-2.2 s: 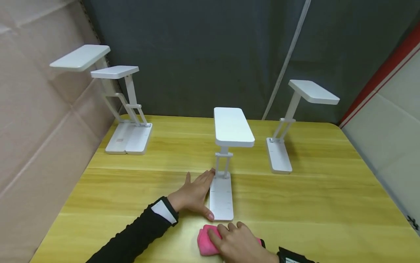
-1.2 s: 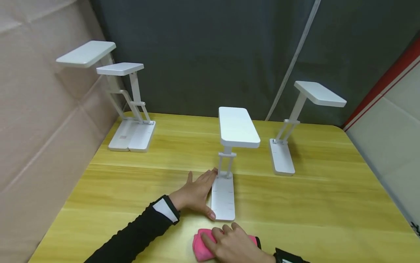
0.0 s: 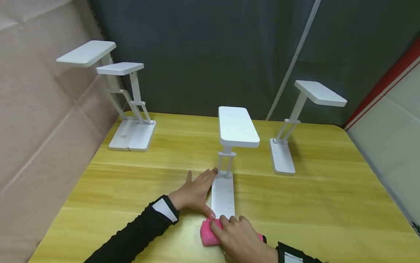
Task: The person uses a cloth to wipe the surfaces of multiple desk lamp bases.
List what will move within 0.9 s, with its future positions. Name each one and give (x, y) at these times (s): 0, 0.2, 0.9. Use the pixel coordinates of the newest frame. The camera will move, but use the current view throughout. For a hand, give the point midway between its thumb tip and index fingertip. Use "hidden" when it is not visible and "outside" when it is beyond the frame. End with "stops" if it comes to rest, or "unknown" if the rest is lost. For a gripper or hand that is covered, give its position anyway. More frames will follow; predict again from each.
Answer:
pink cloth: (210, 233) (219, 233) (264, 217)
right hand: (219, 238) (229, 237) (273, 220)

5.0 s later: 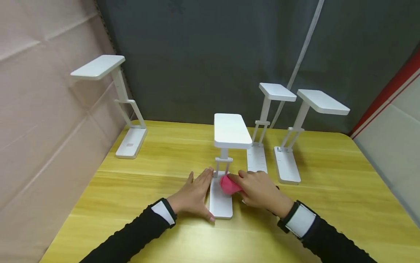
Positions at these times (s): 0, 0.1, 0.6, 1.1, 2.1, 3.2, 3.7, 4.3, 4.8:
pink cloth: (229, 185) (227, 185) (228, 208) (222, 198) (227, 239) (231, 229) (216, 188) (227, 244) (235, 177)
right hand: (237, 185) (235, 184) (234, 207) (228, 199) (229, 229) (235, 222) (223, 188) (231, 235) (243, 181)

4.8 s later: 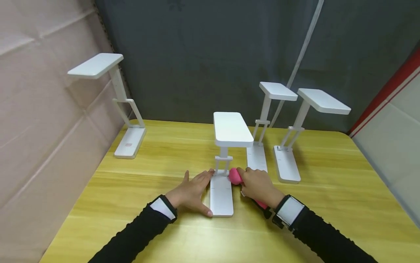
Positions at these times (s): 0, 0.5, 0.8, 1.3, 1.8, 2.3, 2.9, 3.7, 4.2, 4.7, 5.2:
pink cloth: (235, 177) (240, 205) (243, 216) (235, 184) (240, 223) (236, 178) (240, 219) (236, 195) (231, 249) (212, 238) (231, 242)
right hand: (244, 180) (245, 205) (246, 212) (242, 187) (245, 222) (244, 182) (247, 219) (245, 196) (234, 244) (222, 242) (236, 244)

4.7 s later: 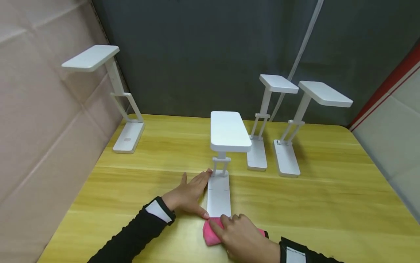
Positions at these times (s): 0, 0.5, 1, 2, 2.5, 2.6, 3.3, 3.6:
pink cloth: (212, 232) (231, 236) (214, 232) (219, 232) (236, 238) (219, 243) (239, 228) (249, 222)
small white desk lamp: (222, 159) (222, 159) (222, 159) (221, 159) (221, 159) (221, 159) (222, 159) (221, 151)
right hand: (221, 236) (235, 238) (218, 240) (227, 235) (237, 242) (222, 250) (248, 231) (260, 225)

